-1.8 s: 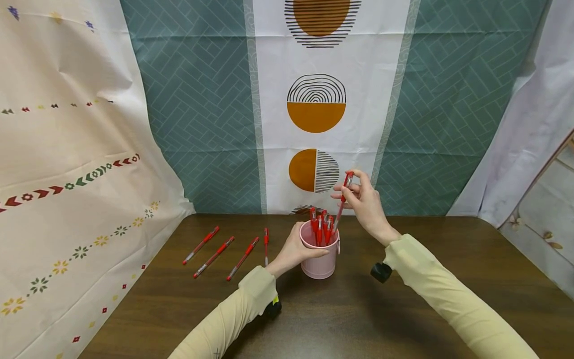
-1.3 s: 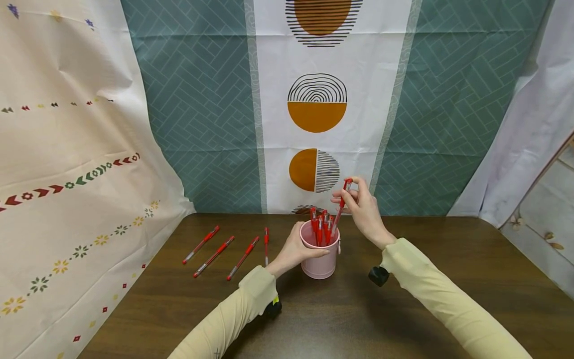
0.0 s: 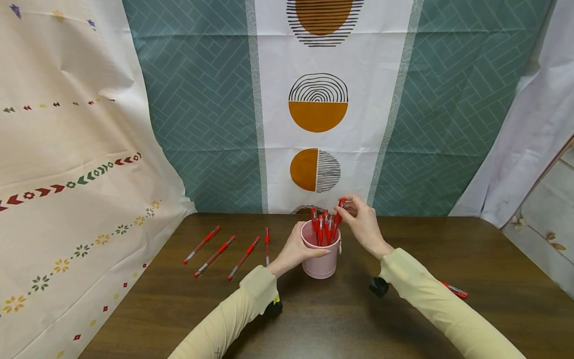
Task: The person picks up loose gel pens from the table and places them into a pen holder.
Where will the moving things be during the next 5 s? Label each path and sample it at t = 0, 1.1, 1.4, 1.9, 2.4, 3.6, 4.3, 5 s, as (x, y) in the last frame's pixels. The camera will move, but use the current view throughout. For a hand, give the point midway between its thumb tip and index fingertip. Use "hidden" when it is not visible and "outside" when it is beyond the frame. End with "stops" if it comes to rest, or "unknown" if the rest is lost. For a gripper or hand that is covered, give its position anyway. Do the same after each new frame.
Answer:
right hand: (335, 206) (332, 211) (331, 214) (331, 216) (331, 214) (375, 215) (408, 236) (421, 261)

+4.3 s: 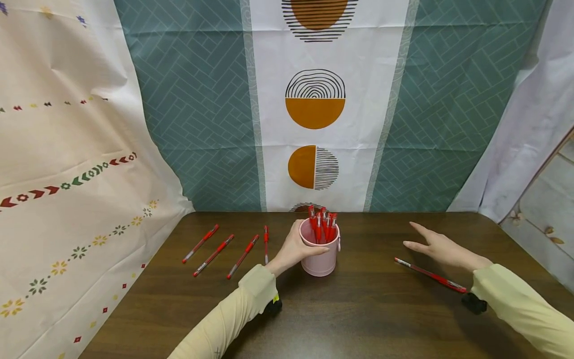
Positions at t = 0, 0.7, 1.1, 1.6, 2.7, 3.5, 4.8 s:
red gel pen: (430, 275) (430, 275) (430, 275) (430, 275) (418, 259) (415, 248) (396, 227)
right hand: (407, 233) (420, 257) (422, 266) (425, 271) (435, 270) (429, 252) (412, 231)

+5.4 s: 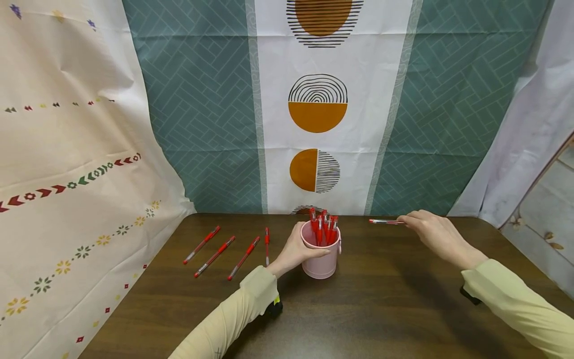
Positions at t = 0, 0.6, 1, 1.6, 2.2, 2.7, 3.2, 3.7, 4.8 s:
red gel pen: (389, 221) (374, 215) (366, 215) (354, 217) (342, 222) (332, 226) stops
right hand: (403, 225) (389, 214) (384, 211) (371, 208) (352, 214) (344, 220) (342, 221) (336, 227) (328, 221)

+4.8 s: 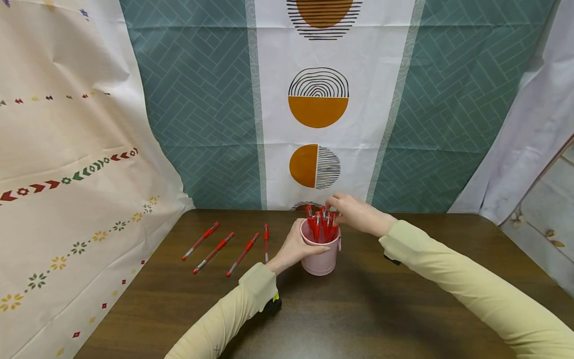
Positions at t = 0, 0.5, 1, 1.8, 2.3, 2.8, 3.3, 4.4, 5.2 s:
right hand: (328, 218) (321, 216) (323, 212) (339, 209) (342, 219) (336, 232) (330, 234) (320, 232) (318, 233)

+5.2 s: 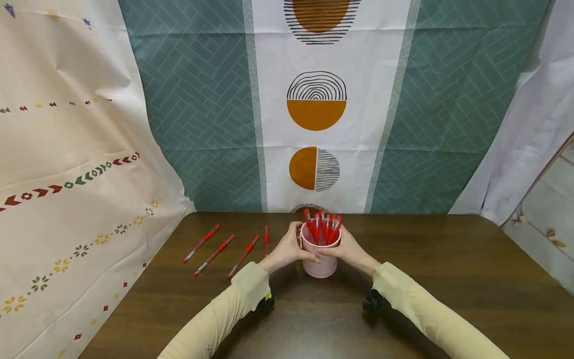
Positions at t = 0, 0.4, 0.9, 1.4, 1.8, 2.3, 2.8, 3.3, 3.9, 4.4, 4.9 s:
left hand: (310, 239) (310, 240) (304, 234) (276, 212) (256, 201) (222, 191) (221, 208) (231, 229) (231, 240) (225, 235) (223, 240)

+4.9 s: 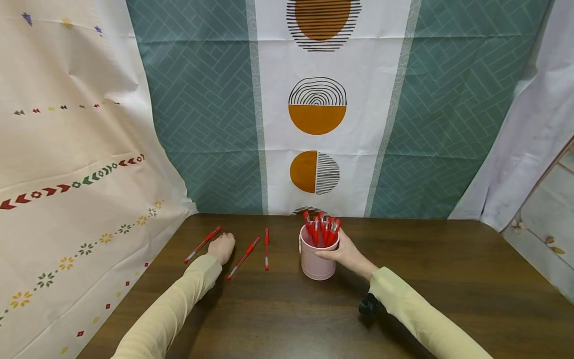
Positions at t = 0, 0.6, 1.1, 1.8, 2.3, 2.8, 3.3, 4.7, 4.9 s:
red gel pen: (221, 251) (220, 234) (227, 218) (233, 208) (242, 205) (250, 202) (257, 209) (289, 204) (292, 204)
left hand: (224, 241) (219, 230) (223, 220) (232, 209) (244, 204) (253, 200) (261, 191) (287, 184) (289, 183)

